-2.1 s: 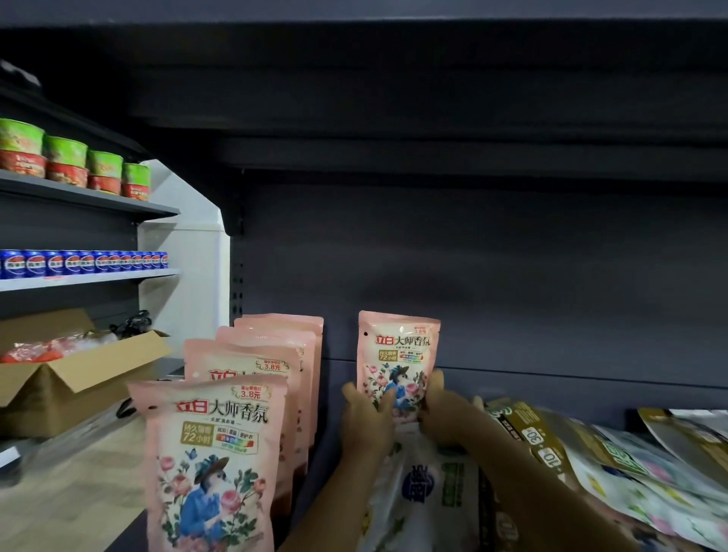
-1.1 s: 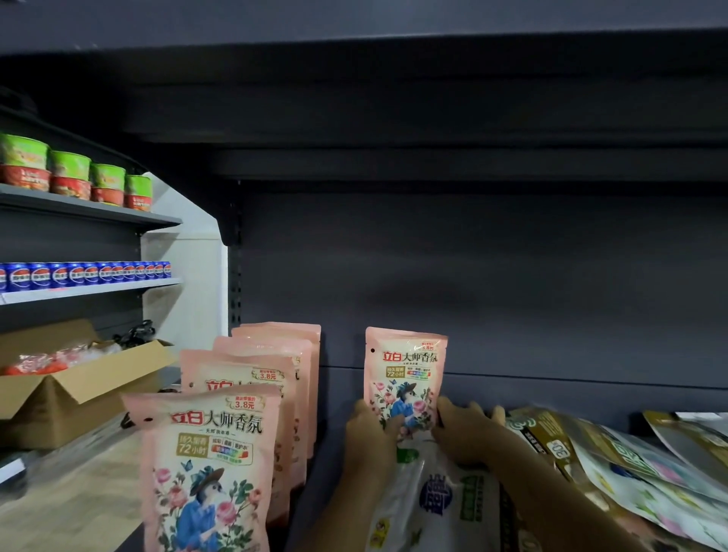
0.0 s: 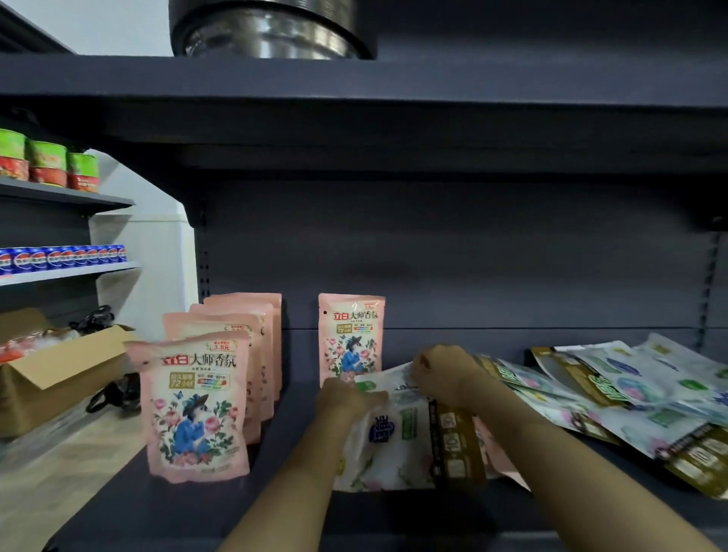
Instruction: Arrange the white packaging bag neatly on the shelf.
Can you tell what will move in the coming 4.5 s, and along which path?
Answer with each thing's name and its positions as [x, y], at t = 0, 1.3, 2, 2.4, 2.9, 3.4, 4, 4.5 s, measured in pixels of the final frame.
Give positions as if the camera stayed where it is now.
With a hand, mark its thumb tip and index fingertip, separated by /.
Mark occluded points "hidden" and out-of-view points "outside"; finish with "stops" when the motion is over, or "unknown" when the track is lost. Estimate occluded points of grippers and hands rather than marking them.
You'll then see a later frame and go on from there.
white and gold pouch: [409, 430] [432, 430] [557, 352] outside [642, 327] [630, 352] [705, 381] [705, 381]
left hand: [389, 392]/[355, 390] [389, 373]/[363, 369] [547, 274]/[509, 257] [643, 336]/[587, 311] [614, 360]/[585, 342] [610, 361]/[590, 375] [407, 362]/[375, 348] [401, 404]/[380, 403]
right hand: [412, 361]/[421, 378] [398, 395]/[425, 401] [528, 363]/[513, 349] [699, 334]/[690, 325] [658, 338]/[688, 337] [652, 333]/[667, 366] [462, 352]/[462, 340] [435, 404]/[429, 380]

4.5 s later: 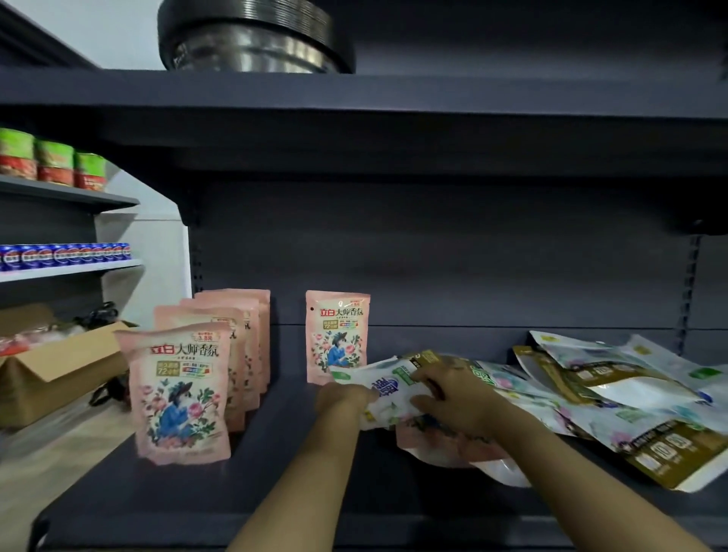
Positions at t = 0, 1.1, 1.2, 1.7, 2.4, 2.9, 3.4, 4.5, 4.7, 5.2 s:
pink detergent pouch: hidden [389, 399] [390, 396] [390, 389] [364, 377] [348, 312] [344, 342] [338, 347] [337, 347] [336, 298]
white and gold pouch: [392, 387] [433, 374] [439, 373] [439, 383] [440, 389] [458, 386] [458, 386] [458, 386] [458, 386] [434, 388]
left hand: [381, 396]/[362, 396] [390, 391]/[381, 397] [398, 386]/[382, 394] [381, 389]/[373, 387] [354, 359]/[358, 337] [332, 321]/[331, 300] [330, 364]/[319, 323] [322, 376]/[302, 347] [319, 360]/[304, 326] [453, 430]/[435, 458]
right hand: [413, 397]/[409, 375] [475, 390]/[457, 372] [479, 392]/[463, 375] [478, 398]/[464, 386] [458, 385]/[454, 379] [335, 351]/[343, 335] [356, 373]/[367, 364] [348, 374]/[359, 367] [368, 369]/[375, 360] [447, 381]/[435, 384]

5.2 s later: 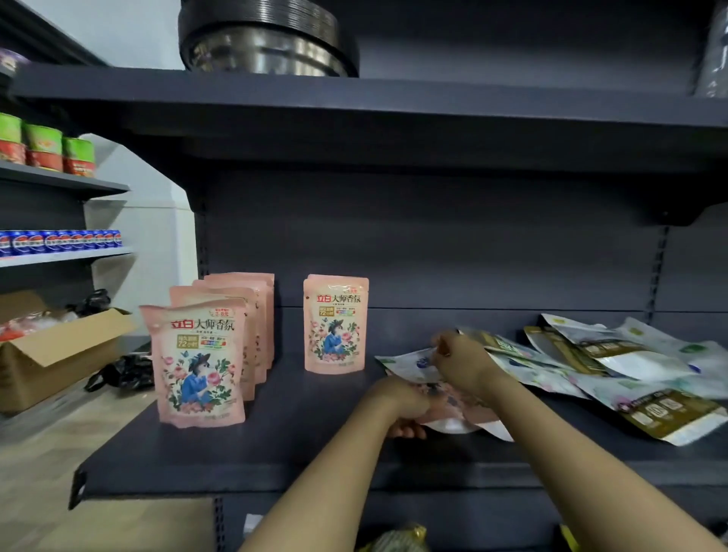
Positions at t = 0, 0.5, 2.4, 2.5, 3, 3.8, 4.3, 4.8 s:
pink detergent pouch: [436, 407] [414, 375] [336, 333] [336, 334] [333, 333] [333, 331] [333, 287] [333, 287]
pink detergent pouch: [483, 412] [483, 412] [483, 412] [483, 412] [483, 412] [483, 412] [504, 407] [508, 407]
white and gold pouch: [427, 363] [442, 360] [434, 360] stops
left hand: [443, 395]/[427, 419] [409, 352]/[410, 354] [327, 359]/[295, 322] [326, 359]/[295, 328] [322, 357]/[288, 328] [334, 341]/[312, 313] [468, 390]/[453, 388] [481, 401]/[490, 393]
right hand: [438, 354]/[428, 357] [437, 368]/[441, 385] [340, 361]/[357, 351] [343, 361]/[358, 352] [345, 360]/[354, 355] [360, 358]/[363, 348] [501, 354]/[496, 338] [521, 380]/[523, 395]

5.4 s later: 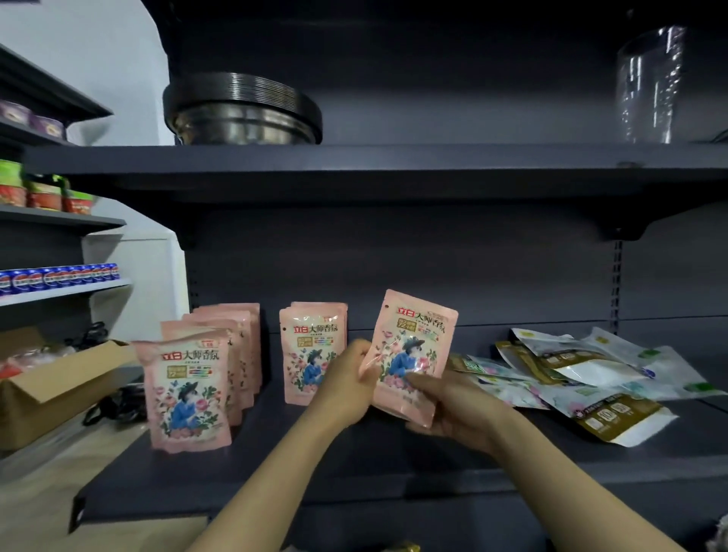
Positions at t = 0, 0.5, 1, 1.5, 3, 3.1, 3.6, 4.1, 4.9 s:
pink detergent pouch: [408, 357] [321, 363] [319, 369] [320, 369] [307, 367] stops
pink detergent pouch: hidden [422, 394] [422, 394] [422, 394] [447, 397] [447, 395] [441, 383] [428, 376] [425, 372]
white and gold pouch: [406, 378] [406, 378] [406, 378] [406, 378] [406, 378] [406, 378] [403, 366] [380, 382] [380, 382]
left hand: [380, 361]/[383, 355] [321, 400]/[309, 365] [304, 400]/[291, 367] [306, 398]/[286, 371] [433, 395]/[435, 395] [434, 392]/[436, 393] [436, 400]/[445, 379] [420, 365]/[439, 332] [406, 312]/[400, 301]
right hand: [403, 376]/[401, 369] [323, 392]/[330, 368] [313, 397]/[325, 380] [318, 397]/[329, 381] [450, 396]/[444, 383] [452, 397]/[445, 387] [451, 396]/[452, 369] [474, 399]/[482, 366] [428, 388]/[417, 380]

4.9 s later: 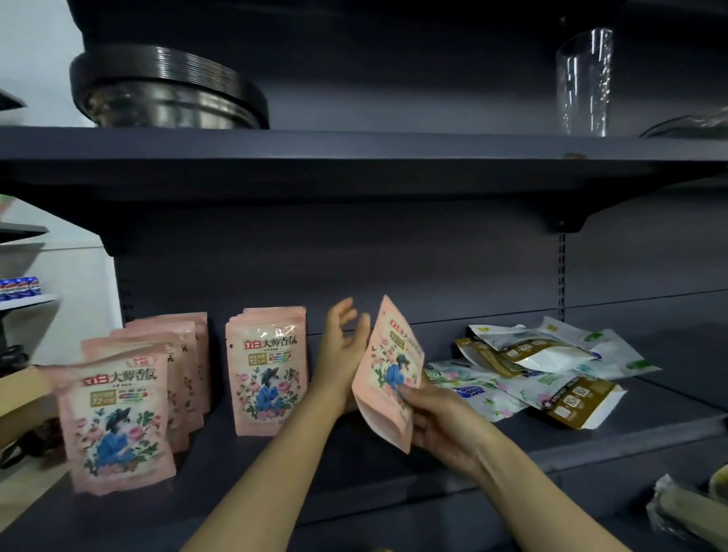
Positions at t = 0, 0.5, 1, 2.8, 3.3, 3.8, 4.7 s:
pink detergent pouch: [389, 373] [293, 379] [275, 388] [254, 395] stops
white and gold pouch: [341, 391] [341, 391] [341, 391] [363, 388] [371, 363] [412, 299] [376, 328]
left hand: [367, 312]/[360, 301] [313, 431]/[310, 379] [266, 434]/[237, 378] [385, 370]/[388, 365] [389, 372]/[383, 377] [375, 307]/[381, 306] [351, 367]/[340, 356]
right hand: [394, 390]/[382, 383] [297, 404]/[302, 383] [274, 432]/[282, 406] [426, 360]/[412, 340] [443, 351]/[433, 337] [412, 342]/[427, 312] [392, 358]/[399, 348]

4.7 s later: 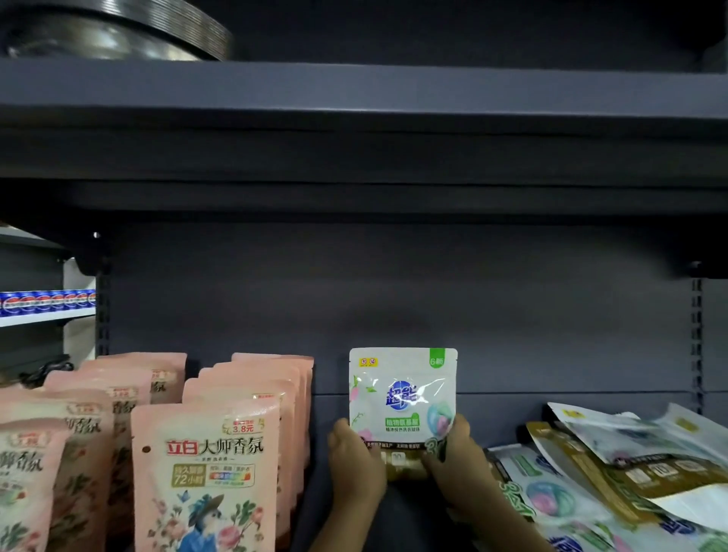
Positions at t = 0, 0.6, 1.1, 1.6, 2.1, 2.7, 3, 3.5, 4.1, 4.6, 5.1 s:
white and gold pouch: [402, 410] [411, 392] [425, 406] [488, 443] stops
white and gold pouch: [535, 489] [535, 489] [535, 489] [535, 489] [562, 482] [580, 366] [534, 364] [425, 399] [421, 428] [422, 432] [423, 434]
left hand: [369, 449]/[355, 428] [375, 458]/[365, 430] [379, 467]/[358, 432] [495, 441]/[461, 453] [508, 454]/[489, 447] [503, 370]/[488, 356] [489, 399]/[408, 371] [391, 432]/[372, 427] [373, 459]/[364, 446] [371, 482]/[341, 433] [483, 472]/[441, 469]
right hand: [428, 442]/[440, 427] [426, 440]/[443, 424] [437, 454]/[465, 419] [529, 423]/[525, 404] [601, 444]/[583, 424] [555, 405]/[504, 423] [506, 425]/[497, 383] [448, 428]/[462, 401] [453, 463]/[468, 449] [457, 478]/[470, 454] [547, 455]/[533, 440]

